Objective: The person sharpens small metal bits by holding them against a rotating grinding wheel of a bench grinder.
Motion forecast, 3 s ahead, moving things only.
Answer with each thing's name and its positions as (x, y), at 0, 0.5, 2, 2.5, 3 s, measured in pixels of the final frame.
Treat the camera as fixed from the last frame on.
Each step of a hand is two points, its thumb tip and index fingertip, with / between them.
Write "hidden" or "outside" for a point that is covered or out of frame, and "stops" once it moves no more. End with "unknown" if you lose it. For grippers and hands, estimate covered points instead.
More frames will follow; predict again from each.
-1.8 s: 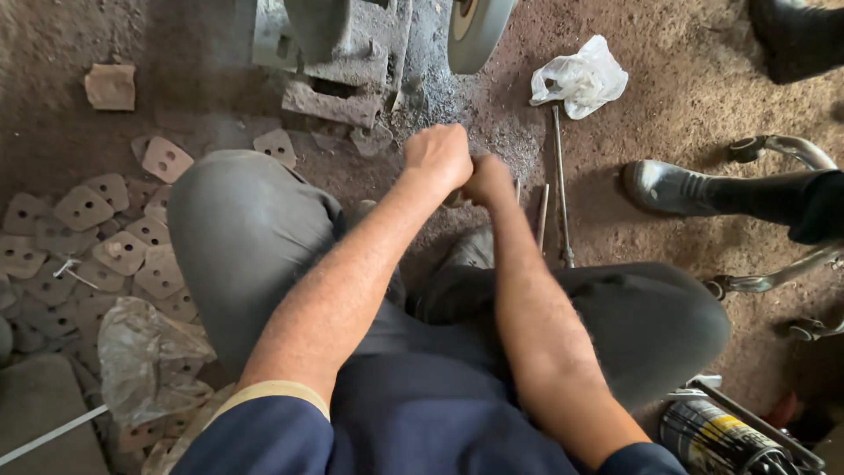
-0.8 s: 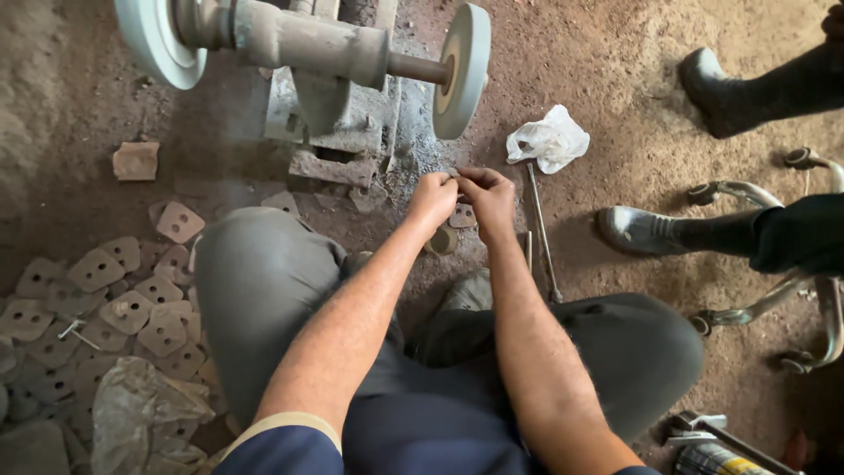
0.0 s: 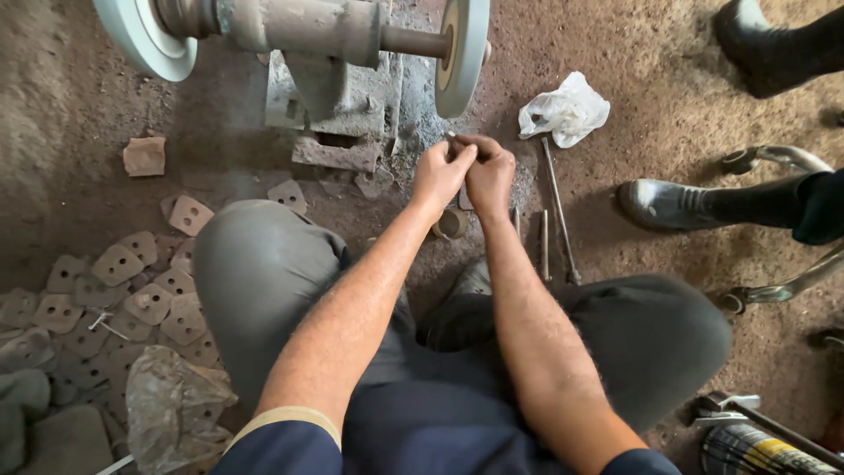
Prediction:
small metal tool bit: (452, 139) (454, 128) (454, 125) (464, 125) hidden
left hand: (473, 147)/(467, 156) (478, 139)/(465, 154) (480, 139)/(466, 148) (489, 139)/(477, 147) (452, 177)/(441, 177)
right hand: (460, 145)/(461, 136) (461, 133)/(461, 127) (462, 134)/(462, 126) (471, 132)/(471, 123) (452, 185)/(456, 187)

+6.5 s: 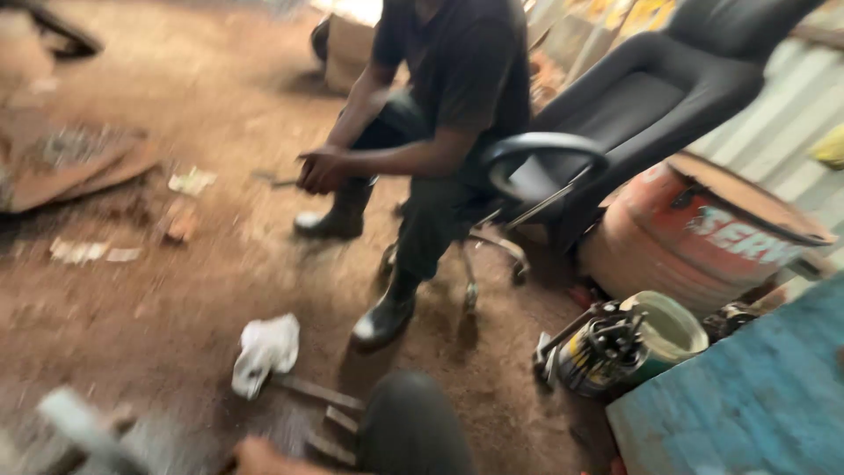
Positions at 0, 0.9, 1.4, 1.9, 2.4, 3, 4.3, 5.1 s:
left hand: (259, 443)/(244, 459) outside outside outside stops
right hand: (256, 457)/(252, 442) outside outside outside stops

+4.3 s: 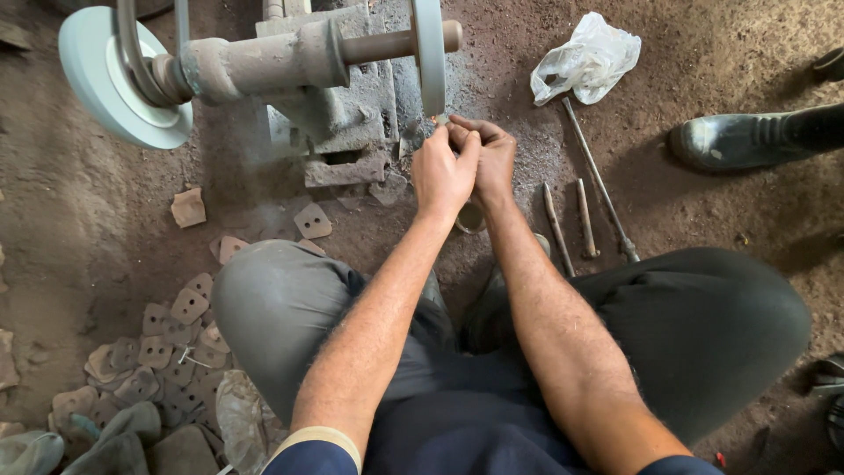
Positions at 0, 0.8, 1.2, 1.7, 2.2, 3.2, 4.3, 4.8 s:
small metal tool bit: (442, 121) (445, 120) (442, 120) (442, 118) (460, 136) hidden (469, 117) (472, 118)
left hand: (476, 134)/(462, 144) (479, 132)/(464, 143) (476, 132)/(460, 141) (475, 131)/(459, 141) (476, 151)/(454, 166) (484, 226)/(472, 214) (463, 129)/(480, 113) (462, 126)/(482, 114)
right hand: (454, 125)/(453, 117) (457, 125)/(457, 117) (455, 124)/(455, 117) (454, 123)/(453, 116) (463, 136)/(462, 123) (453, 196)/(459, 192) (480, 142)/(486, 123) (476, 143)/(486, 131)

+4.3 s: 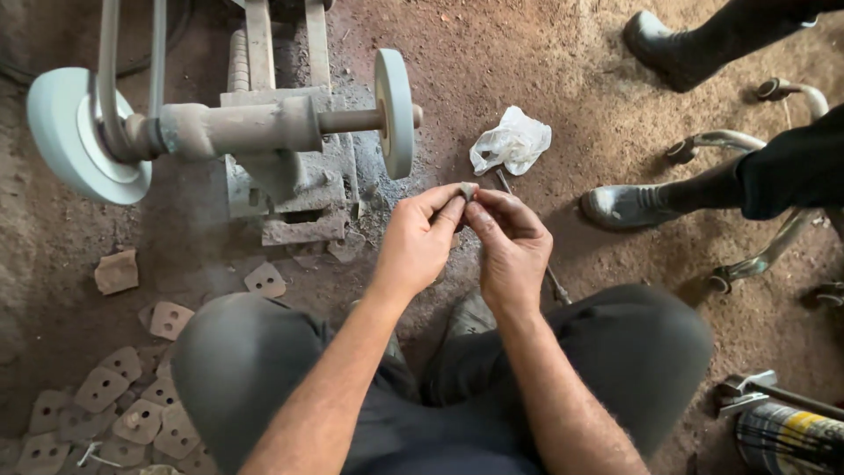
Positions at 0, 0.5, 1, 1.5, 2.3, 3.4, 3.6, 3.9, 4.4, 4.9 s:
small metal tool bit: (467, 191) (470, 192) (485, 192) (468, 193) hidden hidden hidden (417, 200) (400, 195) (403, 183)
left hand: (464, 200)/(473, 189) (464, 198)/(478, 189) (477, 202)/(478, 183) (461, 211)/(464, 194) (460, 291)/(455, 291) (534, 420)/(526, 401) (498, 305)/(500, 297) (422, 208)/(409, 207) (415, 199)/(422, 203) (437, 193)/(420, 191)
right hand: (476, 211)/(481, 196) (473, 212)/(480, 202) (490, 211)/(489, 198) (481, 211)/(467, 203) (429, 279)/(431, 280) (432, 266)/(436, 269) (429, 262)/(432, 261) (424, 204)/(424, 198) (411, 198)/(411, 189) (412, 190)/(410, 184)

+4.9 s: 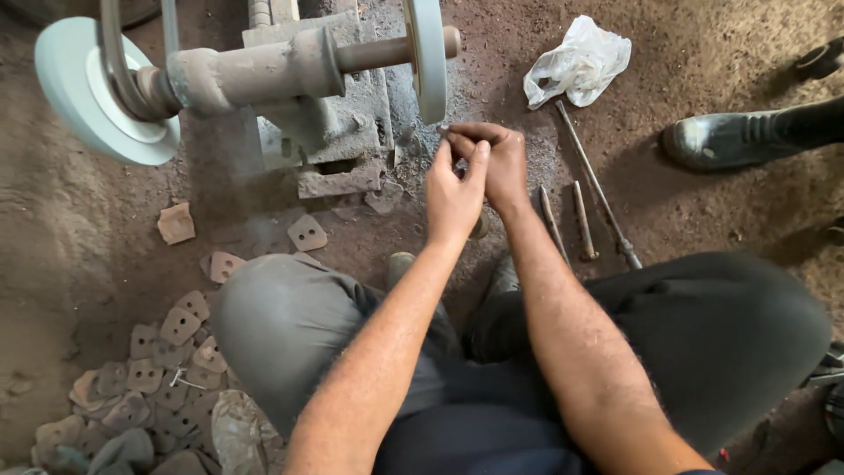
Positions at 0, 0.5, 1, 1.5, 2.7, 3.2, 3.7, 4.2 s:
left hand: (486, 145)/(466, 139) (495, 149)/(451, 131) (492, 145)/(456, 126) (490, 144)/(463, 126) (487, 143)/(467, 135) stops

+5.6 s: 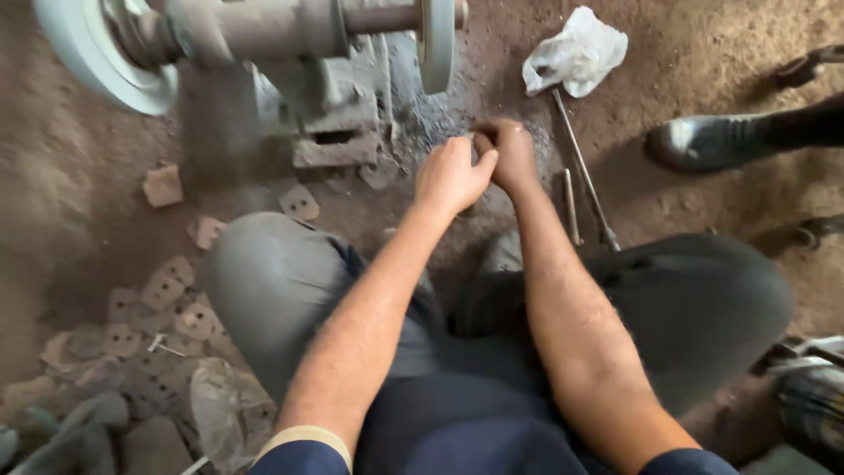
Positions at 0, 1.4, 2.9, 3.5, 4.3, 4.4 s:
left hand: (496, 155)/(472, 157) (478, 140)/(492, 148) (459, 133)/(460, 112) (469, 119)/(479, 107) (487, 140)/(470, 125) (484, 144)/(470, 128)
right hand: (478, 144)/(479, 135) (485, 148)/(487, 132) (497, 117)/(486, 119) (489, 128)/(491, 114) (504, 140)/(488, 117) (496, 138)/(481, 115)

